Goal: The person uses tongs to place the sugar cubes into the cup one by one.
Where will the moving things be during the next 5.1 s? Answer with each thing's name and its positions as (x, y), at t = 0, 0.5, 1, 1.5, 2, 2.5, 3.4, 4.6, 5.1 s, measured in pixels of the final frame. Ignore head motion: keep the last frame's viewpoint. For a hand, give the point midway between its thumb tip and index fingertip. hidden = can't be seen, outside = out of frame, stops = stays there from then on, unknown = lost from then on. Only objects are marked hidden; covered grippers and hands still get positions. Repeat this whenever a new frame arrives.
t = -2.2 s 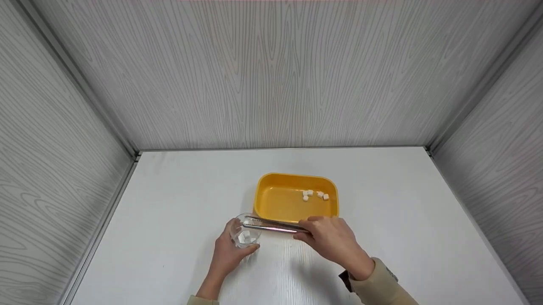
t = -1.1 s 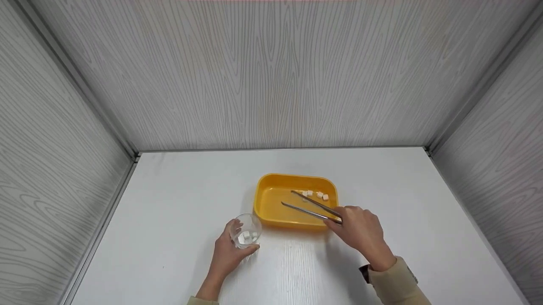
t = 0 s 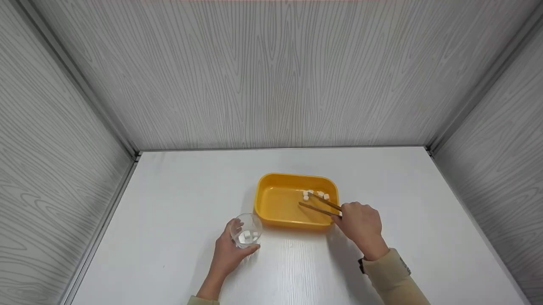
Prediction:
metal tongs: (324, 207) (324, 206) (324, 207) (324, 207) (324, 206) (317, 205) (287, 221) (308, 212) (318, 205)
white sugar cube: (306, 197) (306, 197) (305, 198) (305, 199) (303, 197) (293, 194) (257, 211) hidden hidden
right hand: (334, 215) (336, 215) (335, 214) (334, 214) (334, 214) (328, 213) (305, 229) (320, 220) (329, 215)

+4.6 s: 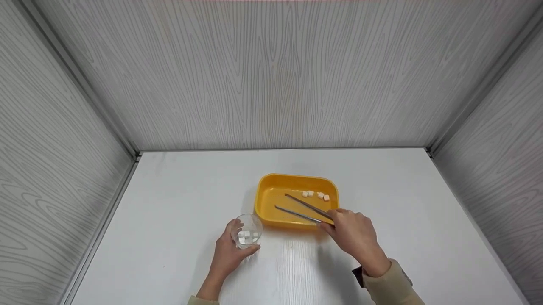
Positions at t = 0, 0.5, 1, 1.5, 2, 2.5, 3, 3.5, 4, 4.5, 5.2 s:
metal tongs: (309, 213) (318, 206) (320, 204) (319, 205) (320, 204) (320, 205) (320, 204) (316, 204) (307, 208) (293, 216) (287, 223)
white sugar cube: (305, 194) (305, 194) (305, 194) (302, 195) (302, 195) (301, 196) (301, 196) (294, 194) (281, 195) (263, 205) hidden
right hand: (321, 220) (329, 215) (330, 213) (330, 214) (330, 213) (330, 213) (330, 211) (326, 213) (318, 217) (308, 226) (302, 231)

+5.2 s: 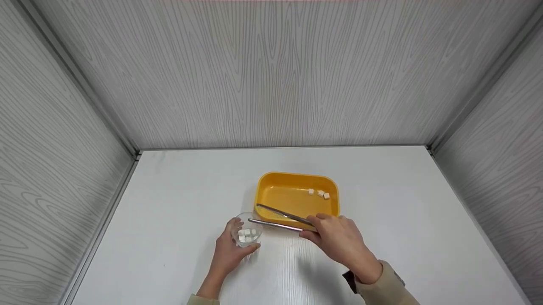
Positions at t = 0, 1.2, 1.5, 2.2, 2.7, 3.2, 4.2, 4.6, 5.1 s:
metal tongs: (287, 220) (321, 203) (323, 200) (322, 201) (323, 201) (323, 202) (324, 202) (316, 204) (308, 206)
white sugar cube: (311, 191) (311, 191) (311, 191) (310, 192) (308, 193) (309, 192) (308, 192) (295, 193) (282, 195)
right hand: (302, 229) (331, 214) (332, 211) (330, 211) (330, 211) (331, 211) (332, 210) (327, 212) (320, 216)

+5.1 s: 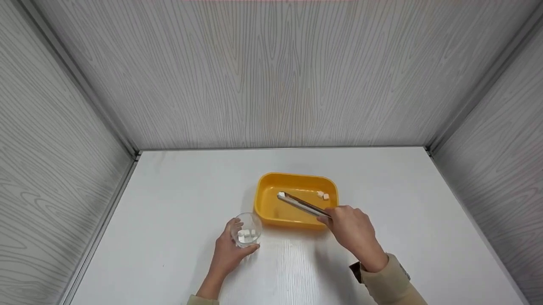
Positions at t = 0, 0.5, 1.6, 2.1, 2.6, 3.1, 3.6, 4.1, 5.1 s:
metal tongs: (307, 207) (293, 213) (307, 209) (323, 203) (332, 201) (330, 198) (328, 199) stops
white sugar cube: (282, 195) (265, 203) hidden hidden hidden hidden hidden hidden hidden
right hand: (319, 216) (311, 226) (320, 220) (334, 216) (340, 211) (340, 207) (338, 208) (339, 210) (342, 211)

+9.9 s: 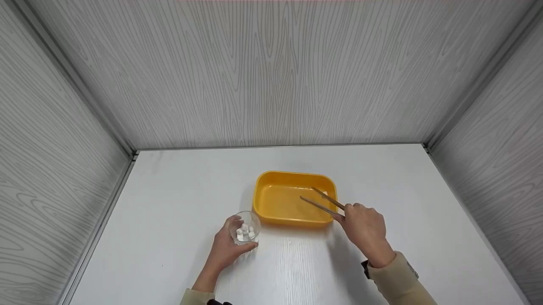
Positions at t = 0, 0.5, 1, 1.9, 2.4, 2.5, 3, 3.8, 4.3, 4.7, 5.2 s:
white sugar cube: (324, 195) (324, 195) (324, 195) (328, 196) (329, 197) (328, 198) (327, 199) (320, 201) (319, 201) (316, 198) (303, 195)

